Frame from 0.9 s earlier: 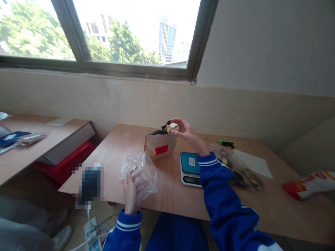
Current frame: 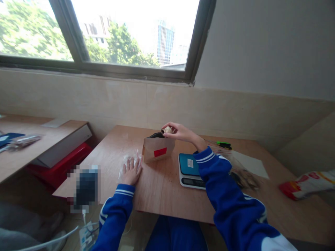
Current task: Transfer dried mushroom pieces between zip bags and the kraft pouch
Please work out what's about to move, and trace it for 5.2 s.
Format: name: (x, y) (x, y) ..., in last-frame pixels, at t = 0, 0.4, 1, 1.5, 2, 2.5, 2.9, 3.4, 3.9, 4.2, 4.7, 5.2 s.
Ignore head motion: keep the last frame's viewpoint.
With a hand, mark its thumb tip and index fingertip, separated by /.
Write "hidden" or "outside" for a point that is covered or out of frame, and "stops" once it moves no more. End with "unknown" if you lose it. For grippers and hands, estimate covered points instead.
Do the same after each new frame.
clear zip bag with red seal: (236, 178) (236, 178) (236, 178) (236, 178) (236, 178) (233, 179) (242, 182) (248, 177) (189, 176) (182, 176) stops
handful of pale and dark mushroom pieces: (167, 130) (167, 129) (164, 130) (161, 132) (159, 132) (159, 132) hidden hidden hidden hidden hidden hidden
left hand: (141, 167)/(139, 159) (141, 166)/(138, 158) (140, 167)/(138, 159) (140, 167)/(138, 159) (137, 163)/(137, 160) (160, 139)/(160, 129) (157, 140)/(158, 135) (192, 168)/(193, 161) (181, 175)/(179, 178) (177, 176)/(173, 182) (182, 181)/(181, 181) (179, 180)/(178, 180)
right hand: (164, 135)/(163, 131) (163, 135)/(161, 128) (160, 133)/(165, 129) (161, 129)/(165, 124) (219, 163)/(217, 160) (223, 180)/(232, 172) (233, 180)/(234, 177) (227, 167)/(215, 163) (180, 174)/(181, 172) (176, 174)/(175, 173) (180, 172)/(178, 174) (180, 174)/(175, 171)

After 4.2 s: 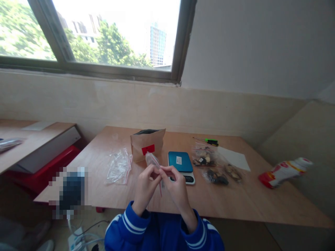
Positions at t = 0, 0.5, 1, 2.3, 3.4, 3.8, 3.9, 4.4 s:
clear zip bag with red seal: (155, 169) (157, 169) (157, 169) (161, 167) (154, 174) (152, 168) (152, 169) (146, 170)
small bunch of dark mushroom pieces: hidden hidden hidden hidden (155, 174) (158, 167) (159, 164) (150, 128)
left hand: (162, 172)/(158, 178) (166, 177)/(166, 177) (164, 176)/(163, 177) (140, 167)/(145, 169) (144, 172)/(146, 170) (143, 168)/(152, 167) (143, 168)/(151, 166) (137, 171)/(145, 169)
right hand: (161, 170)/(160, 169) (164, 169)/(163, 170) (164, 170)/(161, 168) (174, 159)/(174, 159) (152, 180)/(145, 168) (158, 173)/(153, 167) (160, 171)/(156, 163) (150, 129)/(146, 126)

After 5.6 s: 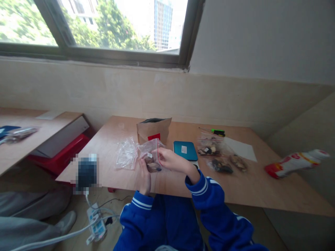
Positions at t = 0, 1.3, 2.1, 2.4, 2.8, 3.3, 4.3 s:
bunch of brown mushroom slices: (152, 165) (155, 157) (152, 122) (152, 124) (162, 117) (157, 116) hidden
left hand: (142, 159)/(147, 154) (139, 159)/(142, 152) (134, 160)/(136, 154) (136, 160)/(137, 154) (135, 160)/(138, 155) (136, 160)/(139, 155) (139, 158)/(141, 152)
right hand: (156, 160)/(152, 160) (159, 157)/(155, 152) (158, 122)/(153, 121) (156, 125)/(154, 124) (164, 112)/(161, 112) (158, 112)/(155, 114) (149, 166)/(143, 167)

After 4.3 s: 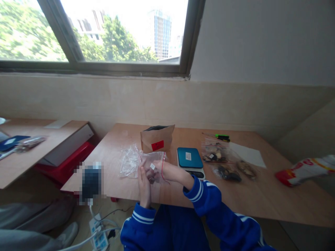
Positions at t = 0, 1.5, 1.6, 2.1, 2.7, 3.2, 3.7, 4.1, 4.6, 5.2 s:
clear zip bag with red seal: (153, 167) (131, 161) (132, 159) (130, 163) stops
clear zip bag with red seal: (227, 172) (226, 173) (228, 172) (206, 176) (190, 182) (169, 174) (169, 172) (177, 171) (179, 172) (168, 169)
left hand: (143, 167)/(144, 160) (136, 161)/(134, 153) (132, 160)/(132, 153) (181, 176)/(179, 164) (180, 187)/(179, 190) (172, 177)/(168, 184) (175, 180)/(171, 185) (165, 173)/(160, 181) (163, 177)/(170, 168) (166, 176)/(161, 163)
right hand: (154, 175)/(147, 175) (213, 171)/(216, 165) (218, 175)/(215, 171) (217, 172)/(213, 168) (191, 170)/(188, 166) (175, 174)/(173, 174) (173, 174)/(171, 174) (191, 166)/(192, 169) (188, 164)/(187, 165) (171, 172)/(170, 161)

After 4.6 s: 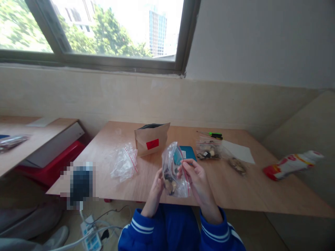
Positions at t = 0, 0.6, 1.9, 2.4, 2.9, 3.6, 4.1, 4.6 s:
clear zip bag with red seal: (175, 171) (164, 168) (147, 161) (148, 161) (149, 163) (150, 166) (149, 161) (144, 161)
dark dried mushroom pieces: hidden (164, 169) (149, 126) hidden hidden hidden hidden hidden
tan dried mushroom slices: hidden hidden (151, 173) (152, 173) (151, 169) (154, 166) (160, 152) (155, 121)
left hand: (158, 175)/(165, 166) (161, 174)/(156, 161) (142, 168)/(143, 161) (139, 167)/(141, 159) unknown
right hand: (184, 162)/(183, 163) (167, 170)/(166, 160) (155, 127)/(150, 127) (156, 153)/(155, 153) (148, 173)/(143, 169) (152, 178)/(147, 166) (159, 158)/(155, 150) (154, 123)/(155, 118)

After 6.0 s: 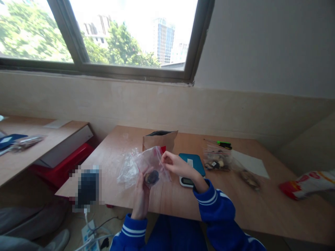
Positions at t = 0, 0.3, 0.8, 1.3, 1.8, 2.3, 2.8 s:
clear zip bag with red seal: (153, 167) (156, 170) (150, 167) (126, 168) (132, 168) (134, 168) (135, 171)
zip bag of brown mushroom slices: (249, 179) (249, 179) (249, 179) (249, 179) (249, 179) (249, 177) (245, 172)
black and brown mushroom pieces: (152, 177) (156, 177) (158, 171) (168, 126) hidden hidden hidden
left hand: (142, 174)/(148, 166) (145, 172)/(149, 165) (138, 170)/(140, 165) (117, 163)/(107, 162) (127, 175)/(136, 164) (130, 165)/(132, 159) (163, 175)/(163, 170)
right hand: (160, 165)/(162, 164) (153, 180)/(154, 173) (158, 176)/(158, 169) (169, 129)/(169, 123) (168, 137)/(163, 132) (231, 168)/(240, 164) (247, 170)/(243, 166)

